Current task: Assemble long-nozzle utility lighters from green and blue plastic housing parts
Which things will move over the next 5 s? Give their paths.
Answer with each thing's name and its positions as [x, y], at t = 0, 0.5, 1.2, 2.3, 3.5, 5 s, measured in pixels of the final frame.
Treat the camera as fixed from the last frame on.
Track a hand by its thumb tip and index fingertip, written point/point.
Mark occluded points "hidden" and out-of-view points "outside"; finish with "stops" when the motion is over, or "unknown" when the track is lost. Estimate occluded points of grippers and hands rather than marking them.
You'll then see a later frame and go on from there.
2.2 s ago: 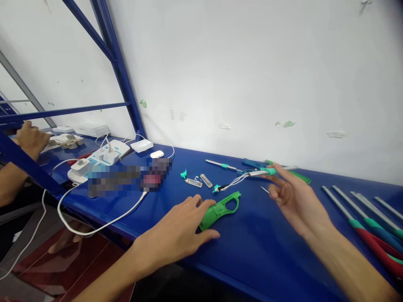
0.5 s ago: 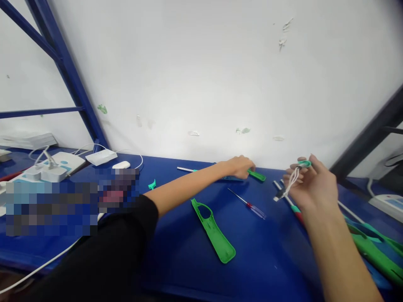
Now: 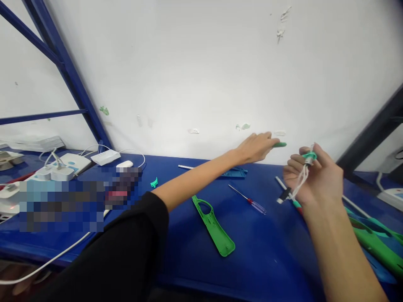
green lighter housing half (ribbed base): [271, 144] [170, 236] [216, 230] [211, 235] stops
metal lighter nozzle with teal collar and wires: [307, 164] [285, 168] [265, 174] [189, 184] [184, 220] [178, 228]
left hand: [271, 145]/[276, 143] [155, 256]/[193, 238] [188, 225]/[195, 216] [200, 189]/[204, 195] [183, 223]/[190, 216] [174, 225]/[181, 226]
right hand: [311, 143]/[310, 153] [287, 145]/[289, 154] [263, 147]/[261, 158] [187, 156]/[179, 179] [193, 221]/[194, 227] [207, 240]/[196, 236]

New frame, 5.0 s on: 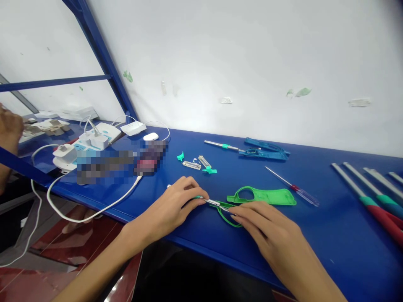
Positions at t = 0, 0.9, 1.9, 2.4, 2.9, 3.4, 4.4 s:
green lighter housing half (cover): [263, 196] [263, 196] [263, 196] [263, 196] [263, 196] [267, 189] [264, 194]
green lighter housing half (ribbed base): [239, 217] [239, 217] [239, 217] [239, 217] [239, 217] [239, 217] [253, 220]
left hand: [205, 198]/[211, 200] [198, 200]/[206, 203] [210, 204]/[219, 197] [228, 203]/[233, 206] [229, 206]/[234, 206] [227, 206]/[234, 207] [228, 208]/[231, 211]
right hand: [242, 218]/[228, 212] [240, 218]/[227, 210] [262, 209]/[255, 205] [259, 207]/[256, 209] [261, 207]/[259, 210] [258, 209]/[253, 202] [250, 217]/[248, 204]

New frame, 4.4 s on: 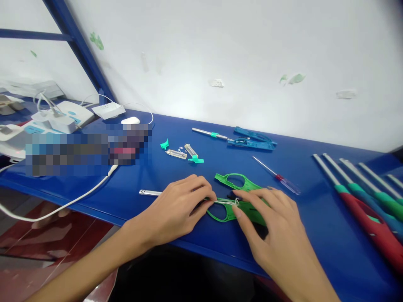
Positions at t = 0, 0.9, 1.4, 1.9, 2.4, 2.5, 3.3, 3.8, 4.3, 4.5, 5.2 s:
right hand: [234, 209]/[233, 196] [246, 206]/[241, 201] [245, 208]/[246, 208] [245, 213]/[240, 218] [241, 213]/[242, 217] [242, 212]/[244, 217] [242, 214]/[235, 219] [237, 213]/[245, 220] [240, 211]/[244, 219] [238, 212]/[245, 219] [237, 215]/[244, 220]

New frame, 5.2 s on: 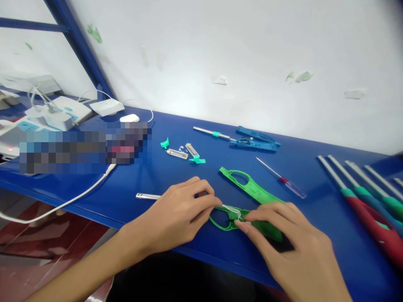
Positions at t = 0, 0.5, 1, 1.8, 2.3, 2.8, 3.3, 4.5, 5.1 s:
left hand: [214, 205]/[222, 207] [213, 205]/[223, 202] [215, 205]/[221, 208] [217, 208]/[219, 212] [218, 213]/[217, 219] [217, 215]/[217, 222] [218, 213]/[218, 222] [218, 219]/[218, 228] [219, 220]/[218, 229]
right hand: [241, 220]/[248, 225] [254, 218]/[252, 218] [257, 215]/[256, 207] [249, 222]/[245, 217] [250, 221]/[247, 219] [253, 220]/[246, 212] [254, 220]/[248, 213] [256, 229]/[246, 226] [252, 229]/[242, 222]

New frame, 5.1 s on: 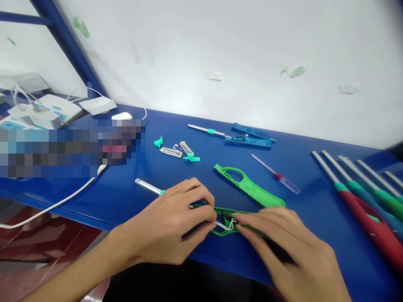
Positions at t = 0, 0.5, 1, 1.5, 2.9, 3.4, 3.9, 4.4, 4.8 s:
metal lighter nozzle with teal collar and wires: [188, 206] [190, 206] [189, 210] [184, 200] [178, 208] [176, 209] [180, 212] [181, 206] [182, 204]
left hand: [212, 219]/[211, 228] [214, 215]/[214, 222] [223, 226]/[233, 210] [216, 208]/[224, 198] [213, 213]/[218, 217] [214, 210]/[225, 209] [225, 225]/[227, 223] [220, 219]/[225, 215] [219, 214]/[224, 212]
right hand: [246, 228]/[236, 220] [249, 227]/[234, 222] [257, 227]/[245, 223] [242, 209]/[237, 213] [234, 218]/[262, 269] [236, 216]/[257, 255] [238, 214]/[251, 232] [243, 216]/[242, 222] [240, 213]/[240, 214]

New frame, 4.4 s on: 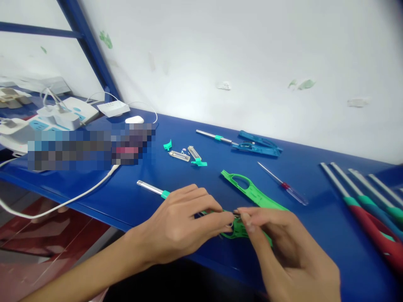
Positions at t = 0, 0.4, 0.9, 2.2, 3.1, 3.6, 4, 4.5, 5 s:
metal lighter nozzle with teal collar and wires: [190, 208] [191, 205] [193, 205] [197, 206] [197, 206] [199, 208] [200, 208] [203, 203] [205, 205]
left hand: [227, 222]/[233, 220] [227, 218]/[232, 217] [232, 224]/[232, 212] [205, 209]/[204, 211] [197, 207]/[197, 213] [200, 207]/[202, 213] [202, 207]/[204, 215] [195, 202]/[206, 212] [201, 203]/[209, 211]
right hand: [251, 222]/[249, 228] [247, 218]/[247, 219] [246, 219]/[253, 224] [266, 225]/[256, 228] unknown

